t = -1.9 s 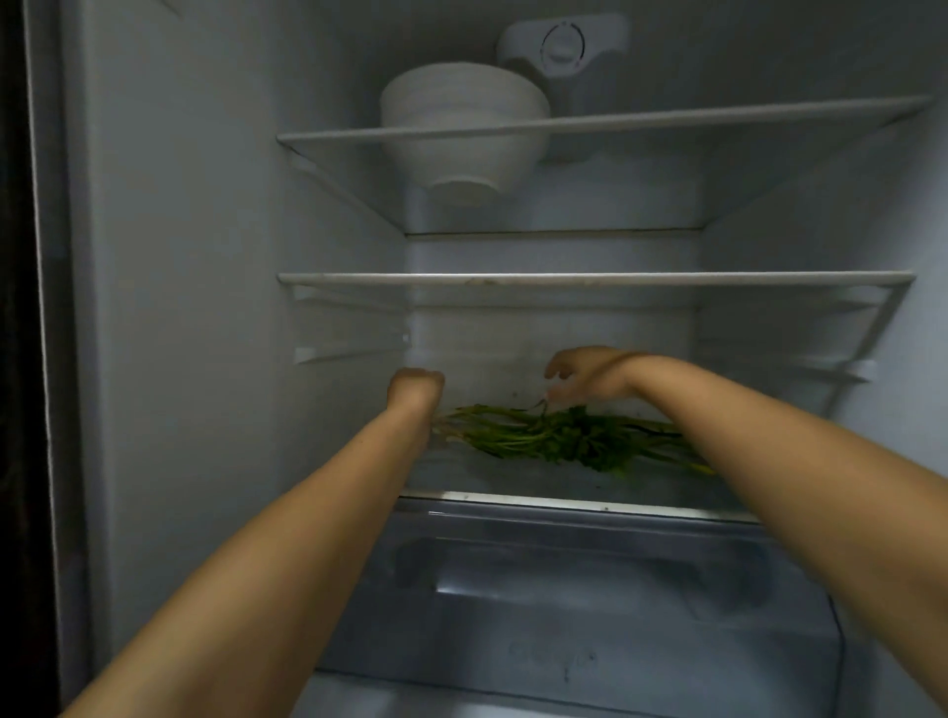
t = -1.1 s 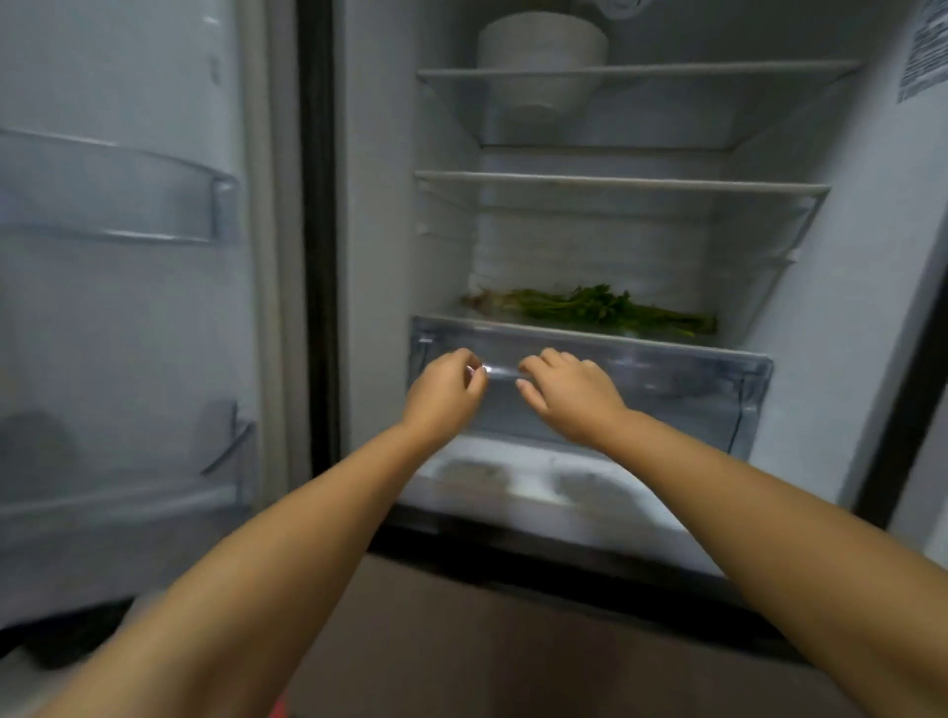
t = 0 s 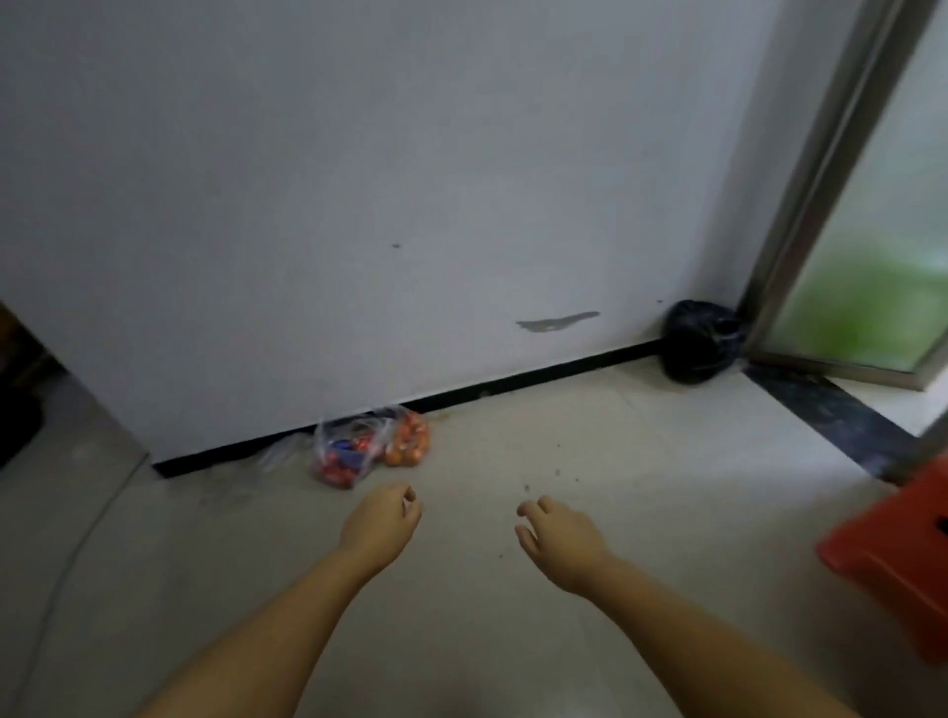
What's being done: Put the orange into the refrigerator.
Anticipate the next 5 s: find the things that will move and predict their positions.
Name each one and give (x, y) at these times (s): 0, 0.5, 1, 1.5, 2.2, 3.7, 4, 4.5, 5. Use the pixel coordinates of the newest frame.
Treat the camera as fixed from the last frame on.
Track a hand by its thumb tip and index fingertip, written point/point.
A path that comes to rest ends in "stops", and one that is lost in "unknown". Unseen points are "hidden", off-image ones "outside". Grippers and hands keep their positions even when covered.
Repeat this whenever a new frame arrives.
clear plastic bag of oranges: (407, 438) (407, 438) (407, 438) (407, 438) (406, 435) (433, 437) (435, 433) (429, 430) (424, 420)
left hand: (414, 500)/(411, 507) (352, 427)/(349, 433) (342, 373)/(342, 379) (394, 401)/(397, 407) (411, 441)/(407, 422) (418, 463)/(428, 458) (418, 468)/(424, 471) (419, 456)/(421, 460) (426, 454)/(428, 454)
right hand: (516, 518)/(519, 503) (442, 413)/(445, 408) (397, 363)/(400, 364) (405, 391)/(402, 392) (413, 423)/(408, 421) (466, 445)/(455, 434) (454, 451)/(443, 448) (446, 443)/(446, 445) (431, 459)/(433, 453)

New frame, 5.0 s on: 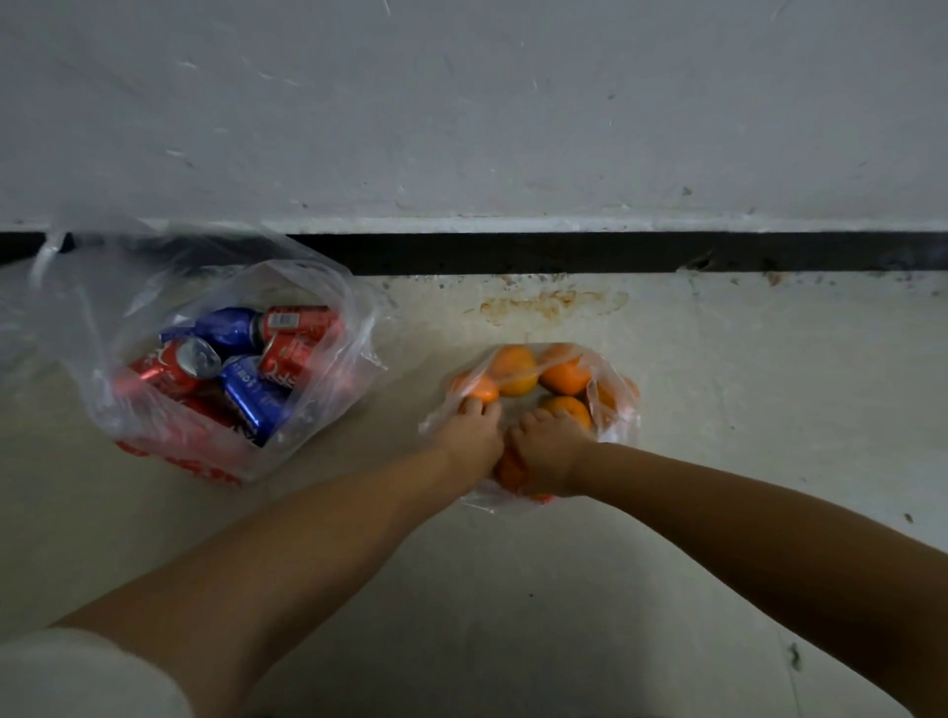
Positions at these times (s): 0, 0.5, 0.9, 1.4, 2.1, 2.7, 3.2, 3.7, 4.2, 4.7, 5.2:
orange: (474, 450) (472, 459) (470, 466) (518, 528) hidden hidden hidden hidden hidden hidden hidden
orange: (515, 466) (519, 479) (505, 484) (617, 519) hidden hidden hidden hidden hidden hidden hidden
left hand: (489, 436)/(490, 426) (489, 466)/(480, 427) (464, 489)/(467, 451) (532, 575)/(531, 459) unknown
right hand: (501, 469)/(510, 432) (499, 489)/(501, 436) (507, 513)/(495, 451) (607, 570)/(615, 456) unknown

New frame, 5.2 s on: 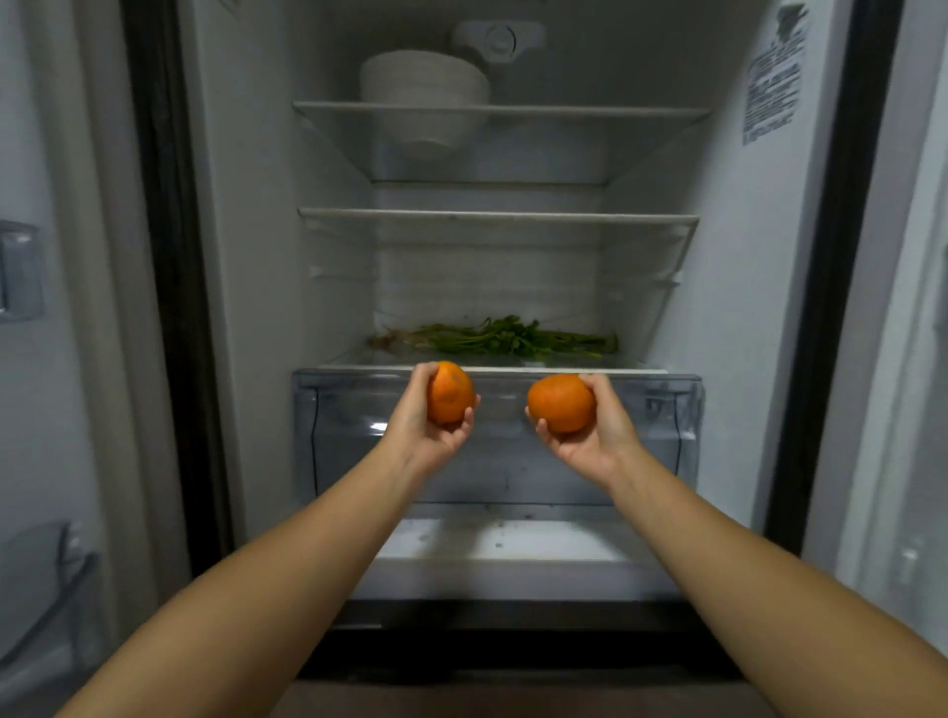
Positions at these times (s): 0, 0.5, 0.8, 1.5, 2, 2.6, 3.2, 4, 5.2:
orange: (447, 392) (437, 433) (444, 467) (475, 360) (477, 451) (468, 448) (451, 443) (451, 443) hidden
orange: (560, 403) (592, 447) (618, 474) (557, 347) (531, 446) (524, 447) (533, 445) (533, 445) hidden
clear plastic fridge drawer: (498, 441) (508, 479) (517, 501) (500, 498) stops
left hand: (449, 363)/(460, 380) (434, 393)/(452, 411) (442, 423)/(455, 439) (510, 347)/(496, 344) (476, 472)/(487, 438) (470, 465)/(484, 432) (473, 380)/(466, 381) unknown
right hand: (567, 375)/(545, 387) (597, 411)/(572, 420) (625, 437)/(593, 442) (525, 353)/(525, 322) (536, 459)/(509, 435) (526, 464)/(499, 439) (499, 375)/(496, 368) unknown

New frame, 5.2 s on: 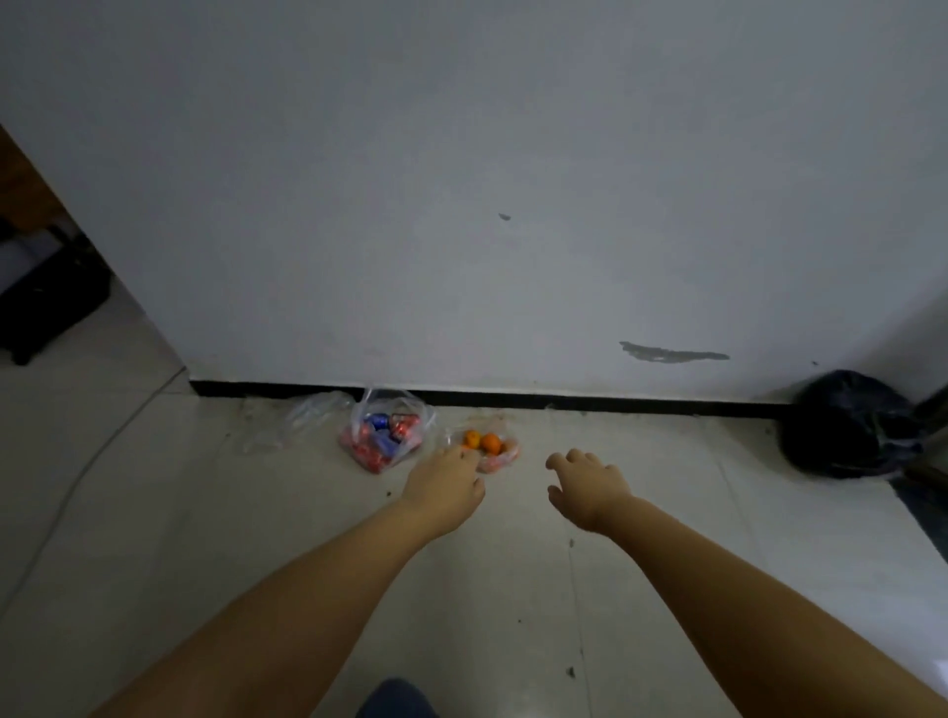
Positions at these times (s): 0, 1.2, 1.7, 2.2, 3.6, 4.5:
orange: hidden (461, 421) (467, 458) (458, 458) (753, 516) hidden
orange: (471, 438) (471, 438) (469, 441) (477, 443) (828, 626) hidden
left hand: (481, 472)/(475, 459) (472, 432)/(470, 435) (472, 455)/(469, 450) (465, 455)/(455, 451) (787, 521)/(787, 506) unknown
right hand: (547, 482)/(547, 457) (488, 435)/(486, 432) (471, 453)/(463, 437) (476, 446)/(470, 433) (772, 601)/(874, 584) unknown

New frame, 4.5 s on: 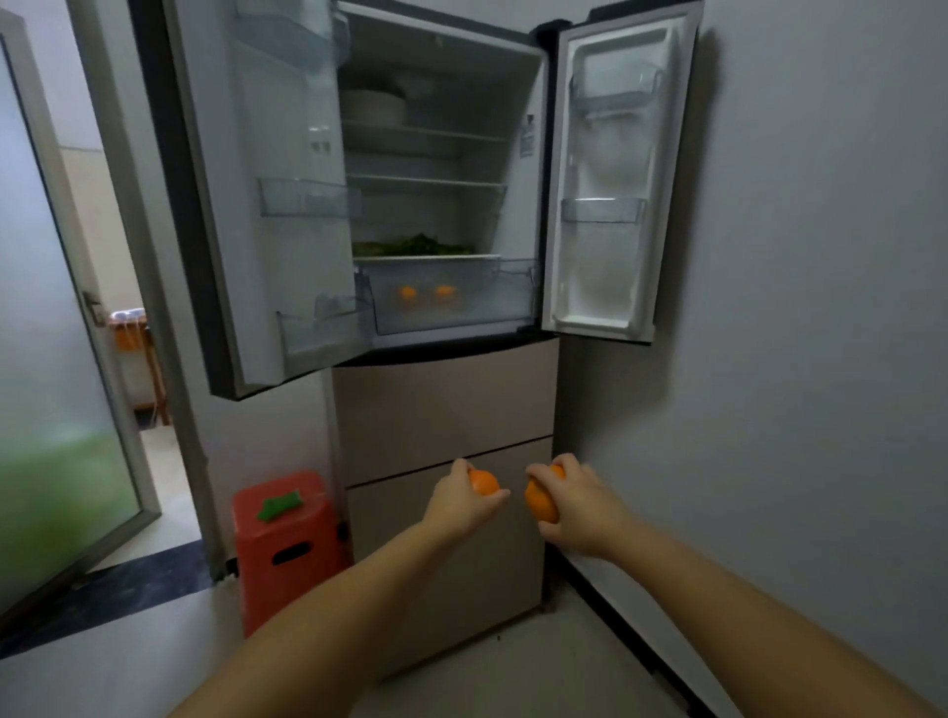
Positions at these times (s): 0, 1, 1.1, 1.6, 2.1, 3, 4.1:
orange: (480, 486) (461, 248) (449, 235) (421, 295) (416, 333) (442, 279) hidden
orange: (544, 496) (498, 249) (486, 237) (440, 288) (434, 317) (461, 273) hidden
left hand: (508, 486)/(476, 473) (476, 254)/(458, 238) (461, 242)/(445, 227) (428, 295)/(428, 283) (423, 316)/(427, 308) (417, 232)/(411, 226) outside
right hand: (535, 520)/(527, 463) (489, 263)/(486, 234) (478, 251)/(475, 224) (445, 291)/(427, 284) (439, 308)/(423, 305) (412, 238)/(394, 223) outside

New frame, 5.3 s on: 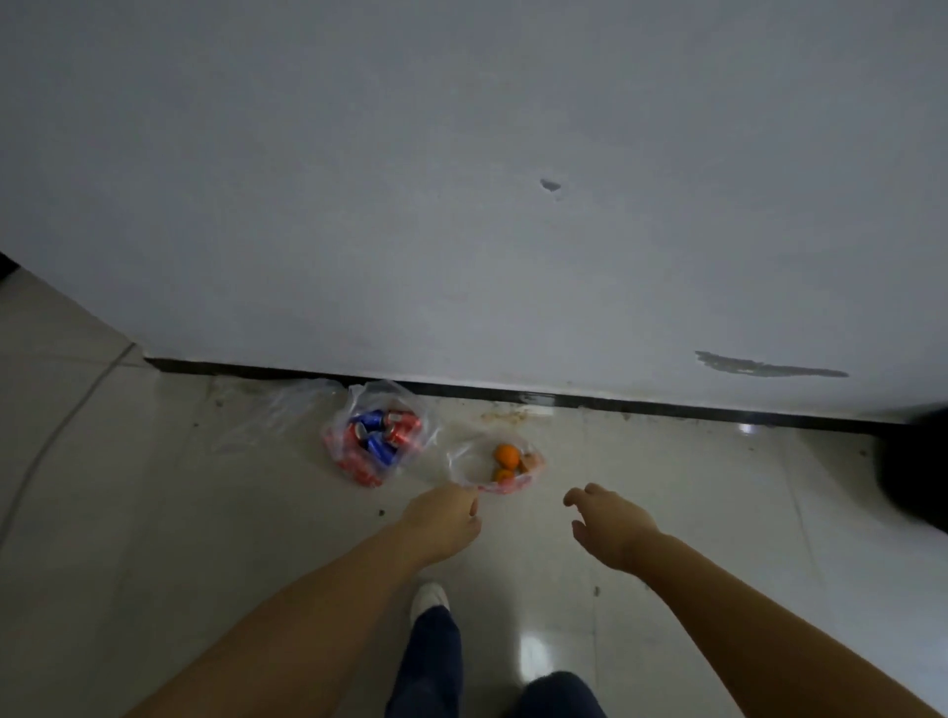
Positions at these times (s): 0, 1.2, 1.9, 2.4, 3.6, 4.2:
orange: (505, 478) (511, 486) (491, 401) (564, 322) hidden hidden
orange: (507, 456) (511, 452) (513, 399) (622, 392) hidden hidden
left hand: (477, 517)/(470, 523) (513, 488)/(511, 470) (503, 408)/(488, 387) (563, 336)/(576, 298) unknown
right hand: (570, 517)/(564, 495) (514, 464)/(502, 442) (504, 413)/(504, 378) (595, 403)/(629, 355) unknown

